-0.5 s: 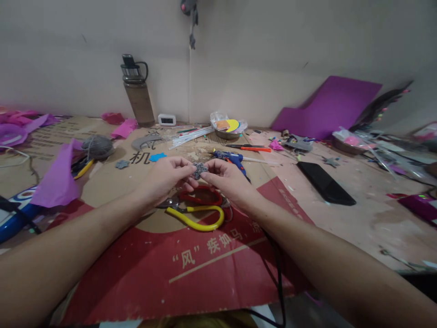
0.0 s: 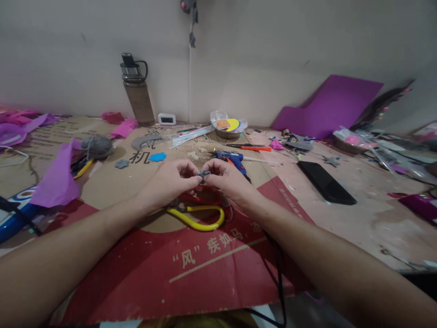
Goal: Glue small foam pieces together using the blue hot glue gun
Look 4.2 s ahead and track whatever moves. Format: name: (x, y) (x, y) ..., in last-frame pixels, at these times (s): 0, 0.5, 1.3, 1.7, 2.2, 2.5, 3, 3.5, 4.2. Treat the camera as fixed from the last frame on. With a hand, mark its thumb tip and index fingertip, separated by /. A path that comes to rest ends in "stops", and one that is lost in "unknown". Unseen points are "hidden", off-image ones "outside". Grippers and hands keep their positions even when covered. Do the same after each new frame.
small gray foam star: (203, 173) (196, 165) (193, 162) (194, 162) (194, 163) (198, 164) (193, 160) (181, 154) (178, 152)
blue hot glue gun: (234, 159) (234, 159) (234, 159) (234, 159) (234, 159) (234, 159) (233, 158) (230, 148) (225, 144)
left hand: (205, 179)/(199, 178) (195, 165)/(194, 166) (192, 161)/(190, 164) (192, 160)/(190, 165) (195, 161)/(191, 169) (196, 161)/(191, 169) (191, 160)/(186, 162) (175, 155)/(173, 158) (174, 155)/(172, 156)
right hand: (201, 177)/(204, 173) (203, 177)/(197, 163) (204, 176)/(194, 161) (205, 176)/(193, 164) (206, 173)/(194, 169) (209, 165)/(208, 160) (226, 158)/(230, 153) (234, 160)/(235, 161) (219, 157)/(223, 150)

